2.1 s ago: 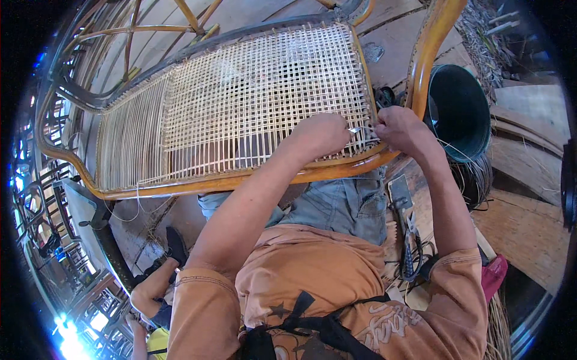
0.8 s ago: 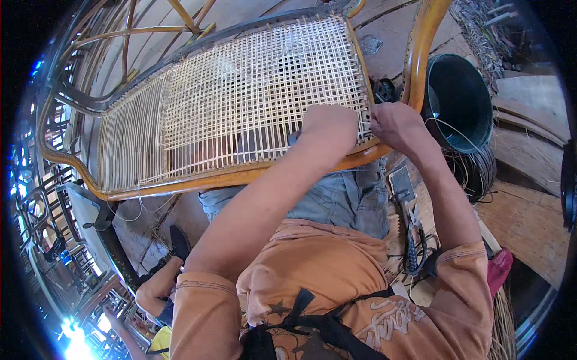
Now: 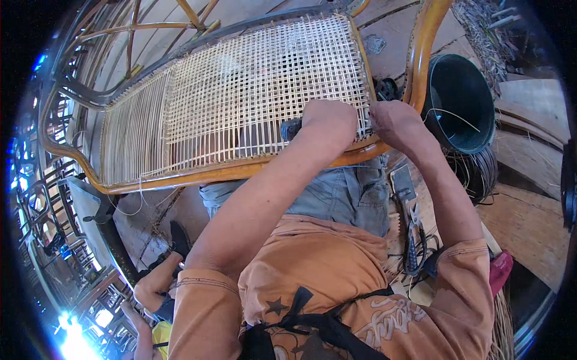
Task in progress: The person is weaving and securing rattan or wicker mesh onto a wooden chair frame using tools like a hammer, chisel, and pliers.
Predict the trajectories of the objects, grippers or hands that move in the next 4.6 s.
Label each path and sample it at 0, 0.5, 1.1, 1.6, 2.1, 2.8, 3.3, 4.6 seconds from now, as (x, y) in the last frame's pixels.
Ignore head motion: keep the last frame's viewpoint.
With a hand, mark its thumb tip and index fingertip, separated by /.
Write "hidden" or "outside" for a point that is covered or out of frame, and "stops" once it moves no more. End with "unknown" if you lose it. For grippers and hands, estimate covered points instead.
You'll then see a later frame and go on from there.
metal weaving tool with dark wrapped handle: (290, 130) (292, 131) (285, 144) (279, 148) (300, 140) (295, 142) (269, 118) (278, 151)
thin rattan strand: (451, 113) (453, 108) (449, 108) (449, 123) (451, 126) (449, 108) (463, 136) (463, 105)
left hand: (343, 126)/(338, 125) (348, 125)/(340, 126) (356, 125)/(333, 127) (344, 125)/(333, 123) (352, 115)/(346, 111) (348, 119)/(343, 116) (272, 120)/(265, 122) (351, 127)/(328, 130)
right hand: (374, 117)/(377, 118) (378, 119)/(377, 119) (375, 118)/(378, 121) (373, 118)/(375, 116) (375, 115)/(377, 112) (388, 118)/(385, 115) (349, 101)/(352, 98) (369, 109)/(373, 109)

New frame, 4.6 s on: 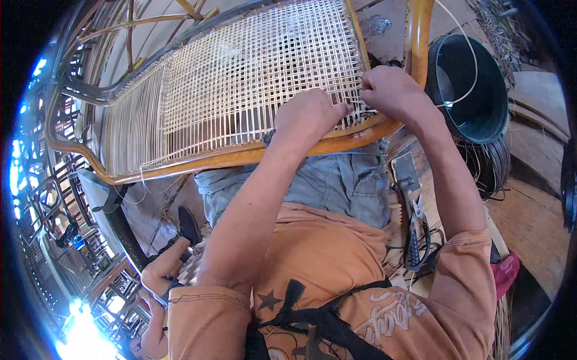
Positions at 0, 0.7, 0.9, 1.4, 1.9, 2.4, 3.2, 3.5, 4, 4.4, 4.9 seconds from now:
metal weaving tool with dark wrapped handle: (269, 138) (270, 122) (260, 131) (261, 124) (254, 129) (248, 118) (257, 133) (254, 119) (251, 136) (310, 97) (267, 133)
thin rattan strand: (471, 88) (473, 87) (473, 91) (454, 76) (451, 74) (455, 76) (475, 91) (470, 88) (462, 80) (459, 83) (476, 92)
left hand: (345, 110)/(322, 114) (335, 111)/(321, 111) (337, 108)/(316, 110) (327, 113)/(313, 113) (334, 111)/(306, 110) (318, 93)/(307, 95) (334, 108)/(310, 107) (323, 105)/(307, 107) (335, 111)/(302, 115) (313, 105)/(299, 102) (321, 105)/(316, 99)
right hand: (364, 91)/(370, 91) (359, 89)/(365, 89) (361, 90)/(366, 88) (354, 92)/(362, 89) (357, 90)/(363, 88) (356, 88)/(363, 87) (358, 90)/(365, 88) (352, 89)/(361, 88) (361, 94)/(367, 91) (348, 95)/(353, 93) (359, 101)/(357, 91)

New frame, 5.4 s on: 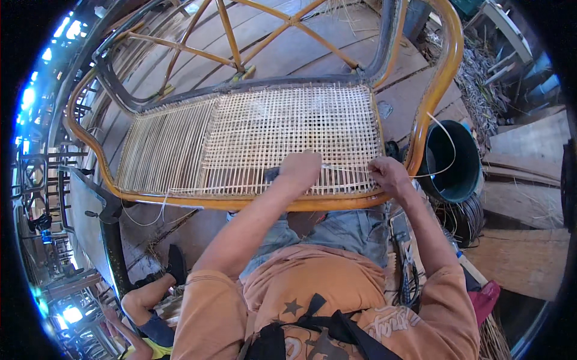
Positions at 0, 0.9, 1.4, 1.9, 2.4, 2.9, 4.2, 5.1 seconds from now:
metal weaving tool with dark wrapped handle: (272, 174) (296, 180) (290, 183) (287, 189) (287, 191) (282, 184) (303, 176) (288, 173)
thin rattan strand: (450, 165) (443, 155) (443, 157) (444, 157) (435, 155) (435, 155) (435, 154) (431, 156)
left hand: (312, 168)/(310, 165) (338, 177)/(331, 177) (336, 177)/(328, 177) (347, 179)/(329, 180) (345, 179)/(325, 182) (330, 171)/(324, 175) (346, 177)/(339, 176) (337, 165)/(326, 165)
right hand: (371, 172)/(372, 167) (364, 167)/(366, 167) (365, 171)/(368, 170) (367, 170)/(367, 170) (363, 171)/(365, 169) (365, 168)/(366, 167) (363, 166)/(366, 166) (352, 170)/(356, 166)

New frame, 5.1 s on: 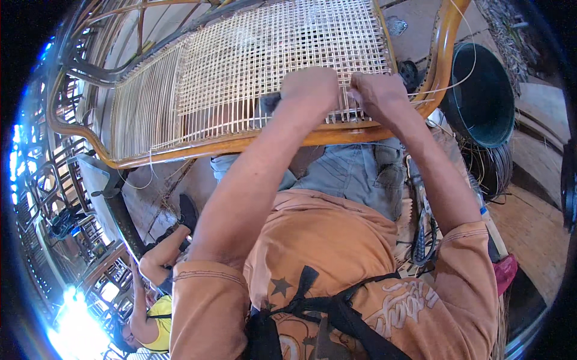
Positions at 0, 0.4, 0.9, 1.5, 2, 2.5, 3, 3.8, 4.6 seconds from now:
metal weaving tool with dark wrapped handle: (270, 103) (274, 111) (265, 121) (262, 124) (231, 123) (257, 88) (268, 114) (257, 126) (250, 123)
thin rattan strand: (460, 82) (459, 81) (458, 80) (456, 79) (462, 84) (448, 83) (454, 81) (441, 80) (437, 80)
left hand: (331, 86)/(318, 87) (333, 100)/(325, 102) (343, 104)/(316, 102) (328, 96)/(315, 95) (292, 97)/(285, 95) (256, 98)/(251, 93) (328, 104)/(318, 105) (335, 101)/(308, 106) (320, 103)/(304, 105)
right hand: (353, 91)/(359, 87) (357, 91)/(363, 90) (363, 91)/(366, 88) (352, 90)/(360, 87) (363, 87)/(358, 78) (317, 76)/(327, 77) (354, 83)/(356, 84) (360, 87)/(364, 86) (354, 89)/(357, 87)

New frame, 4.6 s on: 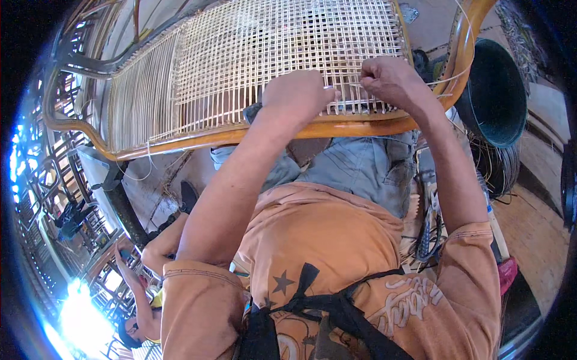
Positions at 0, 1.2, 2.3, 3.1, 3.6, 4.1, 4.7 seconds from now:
metal weaving tool with dark wrapped handle: (252, 112) (246, 106) (240, 117) (236, 111) (235, 111) (230, 105) (228, 118)
left hand: (329, 92)/(312, 93) (317, 92)/(297, 95) (319, 91)/(298, 94) (314, 92)/(296, 93) (313, 95)/(294, 98) (295, 92)/(283, 94) (305, 98)/(283, 99)
right hand: (367, 79)/(370, 77) (355, 79)/(364, 82) (358, 79)/(365, 79) (360, 83)/(366, 84) (355, 87)/(365, 87) (347, 81)/(355, 79) (352, 80)/(360, 79)

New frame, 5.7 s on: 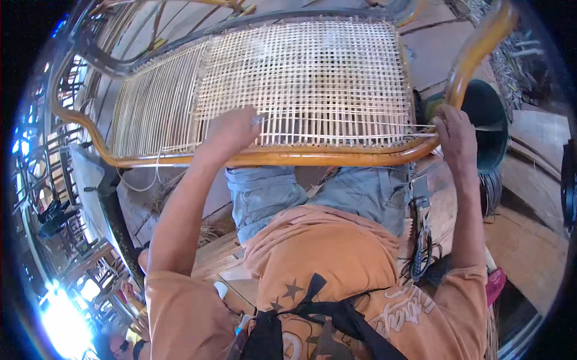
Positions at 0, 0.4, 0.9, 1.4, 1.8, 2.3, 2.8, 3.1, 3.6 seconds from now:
metal weaving tool with dark wrapped handle: (259, 119) (265, 107) (206, 135) (196, 116) (194, 118) (173, 92) (400, 111) (400, 109) (393, 111)
thin rattan strand: (419, 126) (444, 129) (428, 124) (309, 117) (309, 117) (313, 119) (313, 117) (314, 118) (412, 134)
left hand: (252, 121)/(247, 119) (271, 116)/(262, 114) (254, 110)/(251, 111) (197, 121)/(192, 118) (198, 122)/(195, 122) (184, 94)/(180, 94) (406, 121)/(403, 117) (405, 120)/(399, 123) (399, 124)/(393, 127)
right hand: (431, 120)/(431, 108) (474, 132)/(476, 131) (477, 127)/(480, 129) (421, 115)/(424, 117) (425, 119)/(425, 121) (420, 119)/(421, 120) (420, 125)/(421, 127) (417, 125)/(422, 127) (453, 141)/(451, 137)

